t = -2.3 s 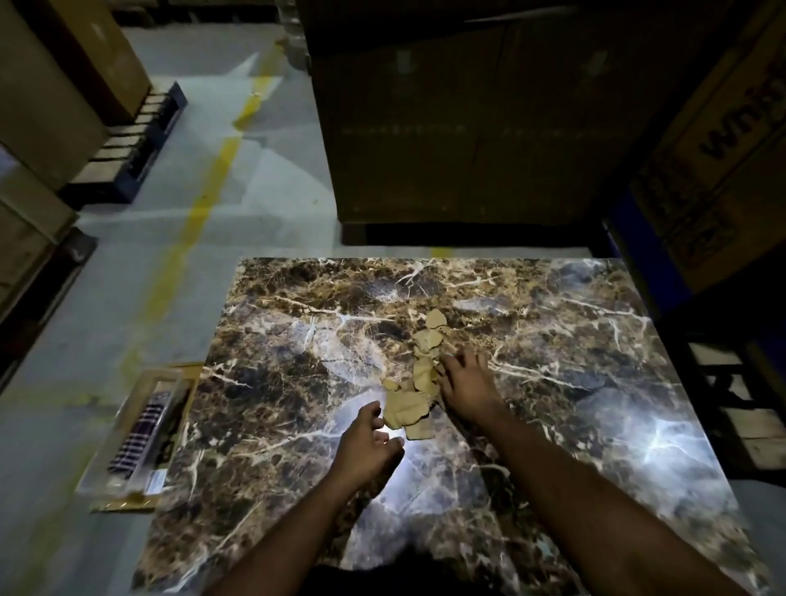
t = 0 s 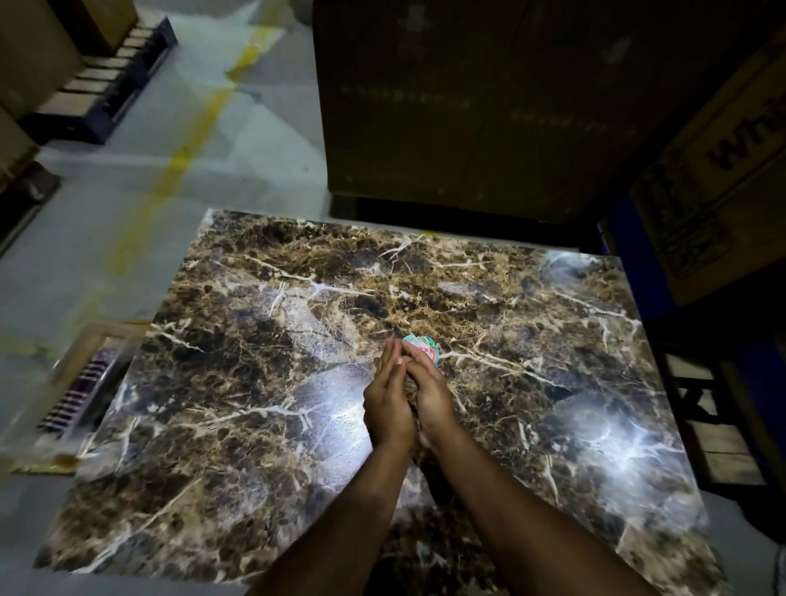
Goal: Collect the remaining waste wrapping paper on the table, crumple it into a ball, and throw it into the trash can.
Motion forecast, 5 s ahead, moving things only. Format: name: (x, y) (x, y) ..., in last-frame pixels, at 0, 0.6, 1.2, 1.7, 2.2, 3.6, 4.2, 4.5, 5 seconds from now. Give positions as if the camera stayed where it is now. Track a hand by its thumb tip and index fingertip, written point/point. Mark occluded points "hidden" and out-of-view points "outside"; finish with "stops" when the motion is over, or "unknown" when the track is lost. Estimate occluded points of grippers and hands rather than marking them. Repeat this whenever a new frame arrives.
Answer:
brown wrapping paper scraps: (411, 393) (425, 379) (440, 363) (497, 394) (563, 410) outside outside outside outside
left hand: (400, 360)/(403, 343) (438, 325)/(421, 295) (361, 298)/(390, 284) (435, 413)/(414, 350) (439, 402)/(433, 386) (69, 569)/(67, 548) outside outside outside
right hand: (402, 369)/(390, 354) (428, 328)/(421, 322) (457, 293)/(445, 300) (524, 348)/(512, 351) (602, 375)/(583, 382) (70, 550)/(35, 590) outside outside outside

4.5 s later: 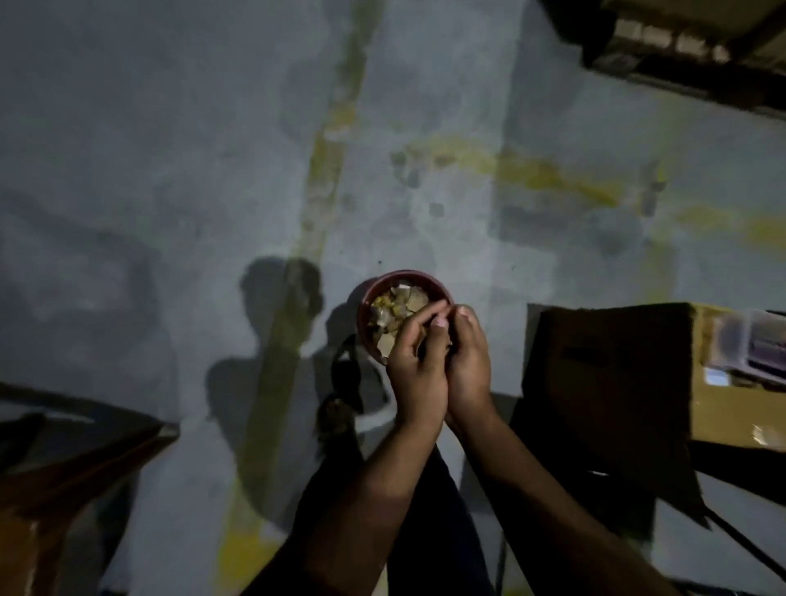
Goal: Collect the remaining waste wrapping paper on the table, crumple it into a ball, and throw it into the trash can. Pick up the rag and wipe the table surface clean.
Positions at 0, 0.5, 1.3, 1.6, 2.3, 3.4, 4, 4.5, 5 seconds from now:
brown wrapping paper scraps: (424, 344) (409, 307) (405, 306) (409, 301) hidden hidden hidden hidden hidden
purple and white checkered rag: (768, 348) (768, 348) (768, 348) (768, 348) (768, 348) (768, 348) (768, 348) outside outside
left hand: (440, 320)/(449, 305) (393, 294)/(388, 283) (400, 316)/(394, 292) (399, 315)/(395, 283) (649, 485)/(700, 377) outside outside outside outside
right hand: (455, 316)/(432, 322) (423, 283)/(414, 286) (404, 311)/(410, 290) (414, 309)/(419, 286) (672, 500)/(721, 418) outside outside outside outside

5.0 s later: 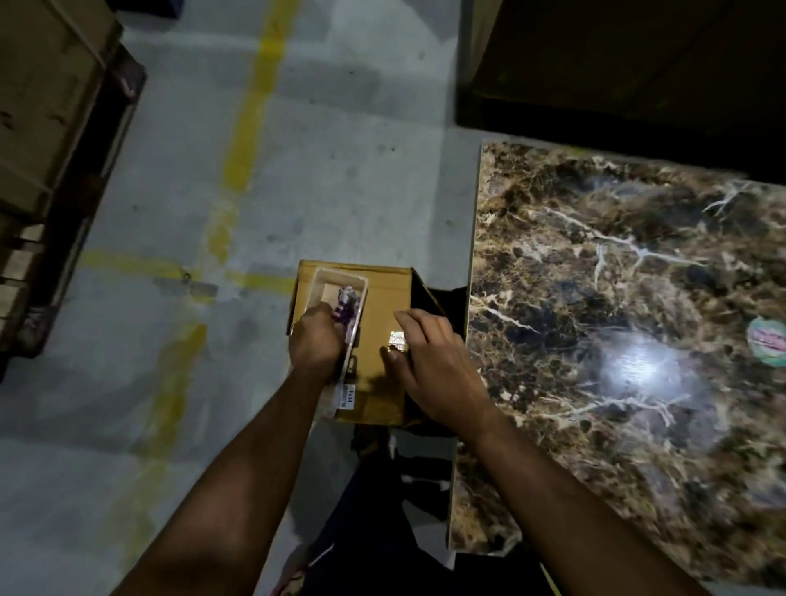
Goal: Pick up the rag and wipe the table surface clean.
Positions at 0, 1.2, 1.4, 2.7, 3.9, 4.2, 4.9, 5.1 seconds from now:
purple and white checkered rag: (345, 312) (609, 321) (596, 251) (529, 206) (500, 195) (545, 210) (506, 271) (543, 261)
left hand: (337, 322)/(332, 320) (612, 316)/(609, 284) (594, 242)/(567, 212) (534, 310)/(510, 265) (532, 311)/(507, 266) (525, 324)/(508, 284) (533, 383)/(512, 343) (536, 387)/(515, 347)
right hand: (393, 351)/(399, 310) (682, 314)/(680, 285) (671, 232)/(682, 218) (512, 207)/(520, 169) (480, 197)/(489, 159) (521, 208)/(541, 173) (493, 290)/(498, 245) (522, 270)/(540, 229)

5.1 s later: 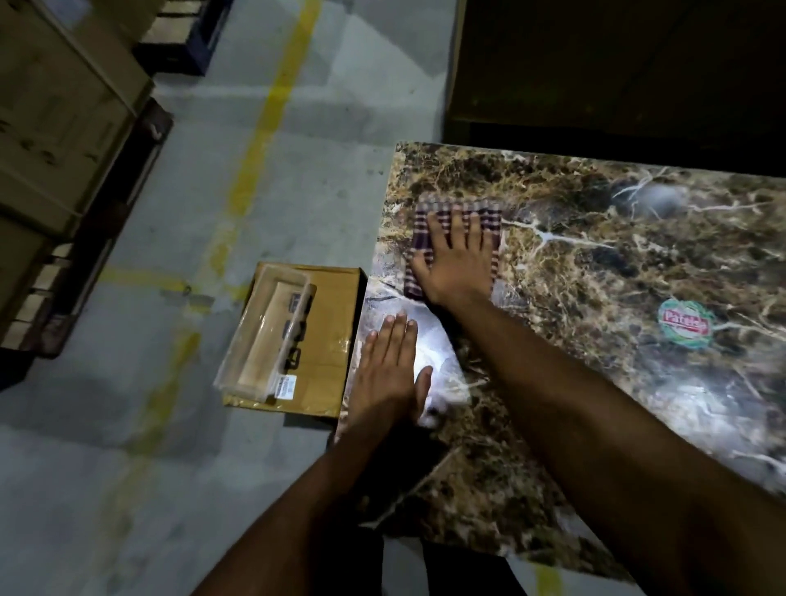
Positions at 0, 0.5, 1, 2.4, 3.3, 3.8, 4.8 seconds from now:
purple and white checkered rag: (454, 248) (440, 303) (405, 348) (444, 428) (491, 278) (487, 202) (551, 209)
left hand: (425, 363)/(407, 324) (420, 435)/(402, 381) (376, 501)/(384, 445) (385, 416)/(390, 377) (420, 286)/(414, 252) (434, 242)/(424, 210) (494, 217)/(487, 185)
right hand: (417, 251)/(439, 214) (396, 305)/(417, 263) (365, 355)/(381, 310) (408, 433)/(422, 382) (461, 283)/(470, 244) (453, 203)/(465, 171) (524, 215)/(528, 182)

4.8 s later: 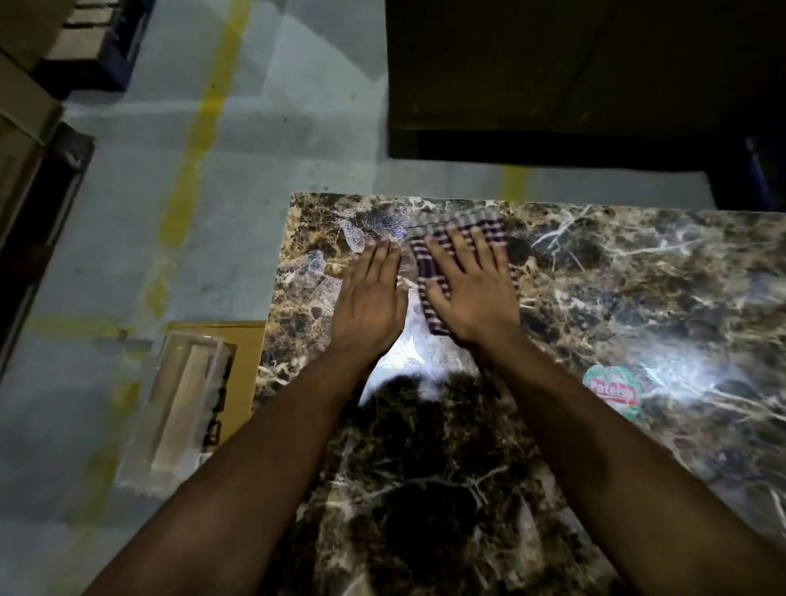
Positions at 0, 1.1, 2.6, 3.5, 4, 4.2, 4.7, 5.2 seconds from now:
purple and white checkered rag: (462, 270) (447, 423) outside (544, 430) (560, 329) (535, 286) (592, 255) (632, 247)
left hand: (400, 283)/(391, 245) (379, 458)/(375, 407) (426, 584)/(423, 523) (471, 408)/(462, 363) (487, 338)/(476, 298) (488, 310)/(478, 269) (528, 269)/(518, 232) (561, 276)/(553, 239)
right hand: (431, 281)/(436, 238) (403, 429)/(423, 373) outside/(483, 529) (505, 439)/(510, 383) (528, 332)/(531, 287) (503, 293)/(505, 249) (562, 261)/(564, 220) (601, 250)/(607, 210)

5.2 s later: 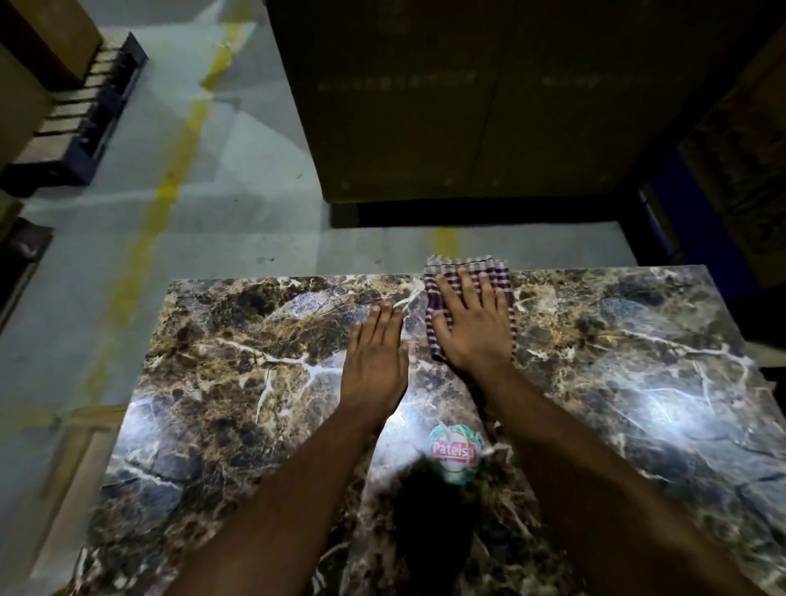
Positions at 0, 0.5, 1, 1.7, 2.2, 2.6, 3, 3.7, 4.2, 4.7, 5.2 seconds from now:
purple and white checkered rag: (469, 308) (456, 353) (473, 492) outside outside outside outside (542, 432) (552, 334) (574, 303) (604, 385)
left hand: (402, 341)/(396, 307) (410, 390)/(406, 350) (415, 487)/(407, 439) outside/(407, 589) outside outside/(448, 582) (483, 547)/(469, 492) (481, 416)/(467, 376) (490, 355)/(477, 320) (530, 331)/(520, 297) (542, 385)/(528, 350)
right hand: (440, 313)/(448, 277) (424, 362)/(430, 320) (442, 500)/(441, 443) outside/(457, 578) outside outside outside/(547, 539) (508, 441)/(503, 387) (523, 340)/(519, 301) (543, 307)/(544, 271) (572, 392)/(568, 346)

